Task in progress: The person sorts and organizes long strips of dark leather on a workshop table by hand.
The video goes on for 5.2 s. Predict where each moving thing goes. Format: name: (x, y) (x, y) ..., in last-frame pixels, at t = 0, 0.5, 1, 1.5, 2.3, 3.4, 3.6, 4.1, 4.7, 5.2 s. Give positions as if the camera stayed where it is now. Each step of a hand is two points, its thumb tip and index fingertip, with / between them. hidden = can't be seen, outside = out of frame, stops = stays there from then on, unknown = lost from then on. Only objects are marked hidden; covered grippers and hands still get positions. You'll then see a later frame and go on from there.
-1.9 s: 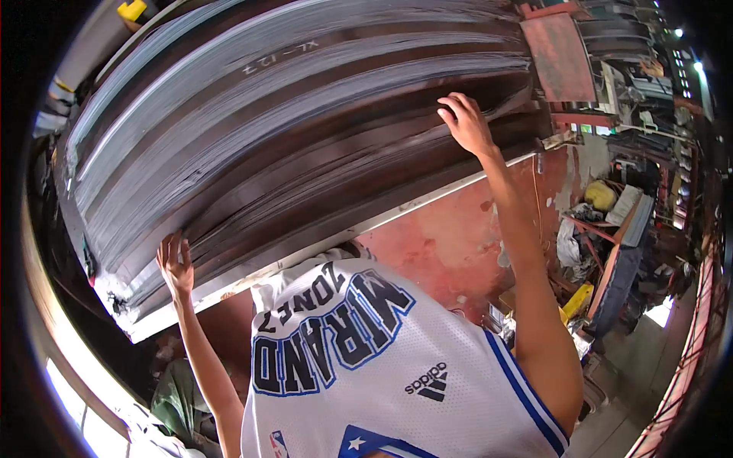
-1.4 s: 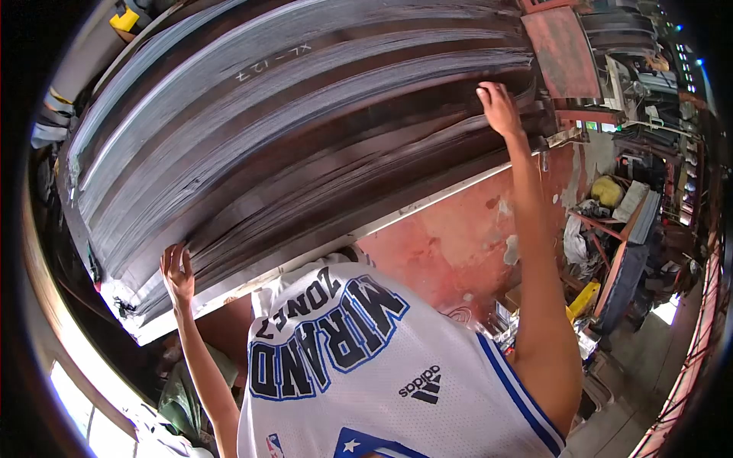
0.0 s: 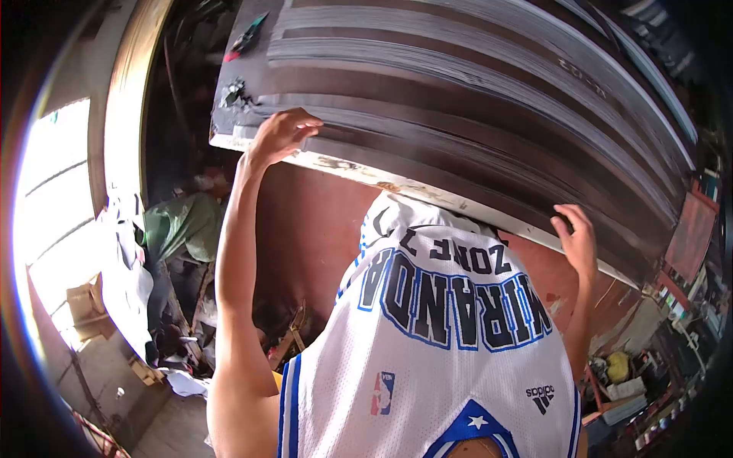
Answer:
long dark brown leather strip: hidden hidden (444, 164) (444, 164) (463, 98) (454, 92) (448, 85) (452, 90) (454, 93) (447, 87)
left hand: (313, 128)/(318, 122) (338, 141)/(337, 127) (344, 146)/(344, 128) (338, 152)/(339, 132) (303, 59)/(300, 56) (312, 55)/(300, 51) (308, 54)/(297, 51) (309, 55)/(300, 54) (299, 57)/(296, 58) (298, 58)/(289, 48)
right hand: (557, 218)/(559, 207) (555, 223)/(559, 206) (562, 230)/(568, 213) (558, 235)/(564, 216) (526, 125)/(533, 117) (408, 78)/(406, 68) (394, 69)/(391, 59) (406, 70)/(403, 61) (406, 69)/(402, 60) (400, 70)/(394, 60)

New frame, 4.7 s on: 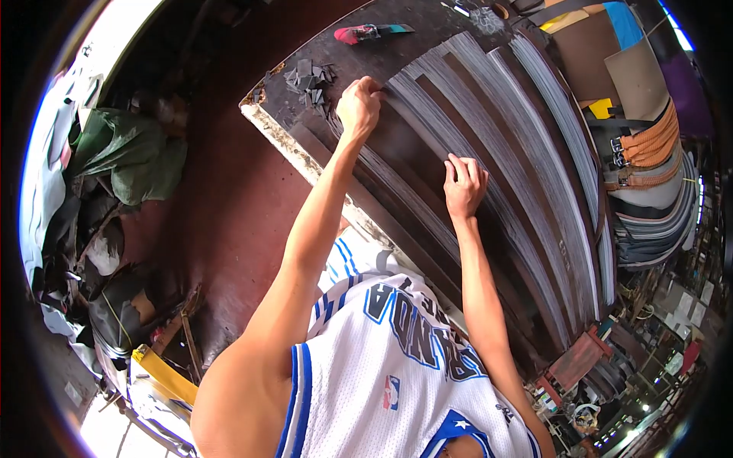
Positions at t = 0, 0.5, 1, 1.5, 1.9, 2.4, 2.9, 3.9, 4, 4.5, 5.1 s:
long dark brown leather strip: (472, 200) (470, 194) (481, 203) (502, 212) (516, 234) (512, 254) (523, 279) (486, 247) (483, 243) (499, 230) (509, 232)
left hand: (381, 93)/(376, 90) (378, 92)/(377, 78) (385, 94)/(387, 82) (434, 91)/(444, 80) (438, 102)/(452, 98) (418, 82)/(419, 78) (363, 79)/(360, 75) (377, 102)/(380, 97) (379, 103)/(384, 94) (413, 112)/(404, 93) (458, 135)/(459, 123)
right hand: (448, 163)/(451, 156) (445, 161)/(449, 153) (433, 147)/(437, 132) (486, 166)/(494, 159) (478, 159)/(488, 156) (564, 257)/(557, 257) (570, 358)/(572, 361) (553, 343)/(557, 341) (554, 346)/(560, 341) (530, 270)/(542, 262) (526, 239)/(533, 226)

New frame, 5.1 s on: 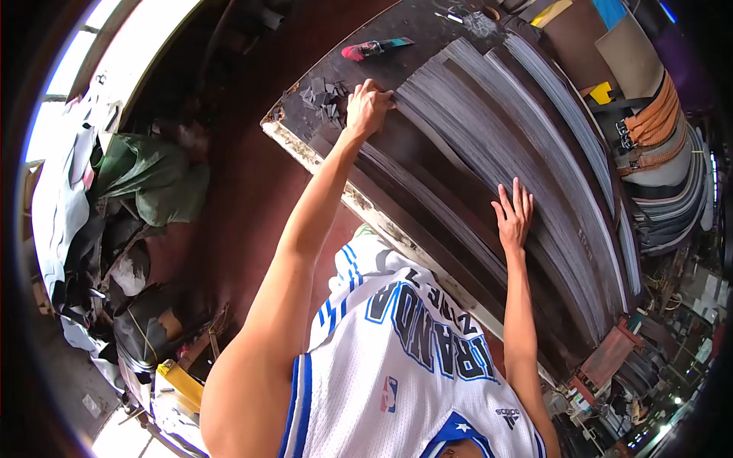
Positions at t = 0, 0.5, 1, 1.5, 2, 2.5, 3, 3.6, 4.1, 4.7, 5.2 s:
long dark brown leather strip: (475, 197) (500, 203) hidden hidden hidden hidden hidden hidden hidden hidden hidden
left hand: (393, 105)/(393, 94) (414, 127)/(425, 93) (465, 168)/(491, 161) (435, 145)/(462, 140) (487, 198)/(514, 189) (475, 182)/(498, 171) (463, 175)/(486, 162) (460, 169)/(486, 159) (467, 174)/(492, 164) (387, 201)/(391, 186) (387, 208)/(394, 190)
right hand: (495, 202)/(500, 185) (501, 208)/(510, 188) (494, 210)/(507, 190) (502, 225)/(514, 206) (496, 218)/(519, 195) (545, 280)/(565, 264) (567, 317)/(585, 304) (569, 316)/(581, 309) (530, 307)/(532, 305) (499, 307)/(506, 296) (498, 311)/(507, 300)

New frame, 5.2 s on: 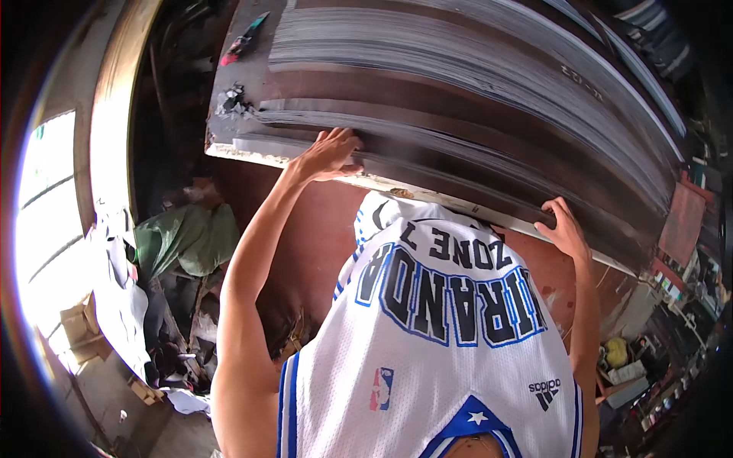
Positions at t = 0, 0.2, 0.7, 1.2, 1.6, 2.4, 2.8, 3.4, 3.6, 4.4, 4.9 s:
bundle of gray-edged leather strips: (441, 183) (443, 189) (452, 194) (461, 189) (473, 201) (472, 198) (473, 200) (429, 191) (439, 189) (464, 144) (469, 129)
left hand: (359, 169)/(358, 147) (358, 171)/(358, 148) (360, 173)/(365, 152) (356, 169)/(360, 146) (351, 165)/(356, 143) (338, 159)/(345, 138) (323, 157)/(332, 137) (321, 160)/(325, 139) (322, 162)/(326, 138) (308, 117)/(310, 94) (316, 104)/(318, 82)
right hand: (540, 226)/(547, 209) (540, 227)/(547, 210) (540, 233)/(548, 214) (537, 228)/(548, 213) (534, 232)/(549, 214) (564, 246)/(577, 228) (591, 258)/(601, 239) (604, 261)/(608, 241) (606, 261)/(611, 245) (623, 220)/(633, 206) (625, 214)/(634, 202)

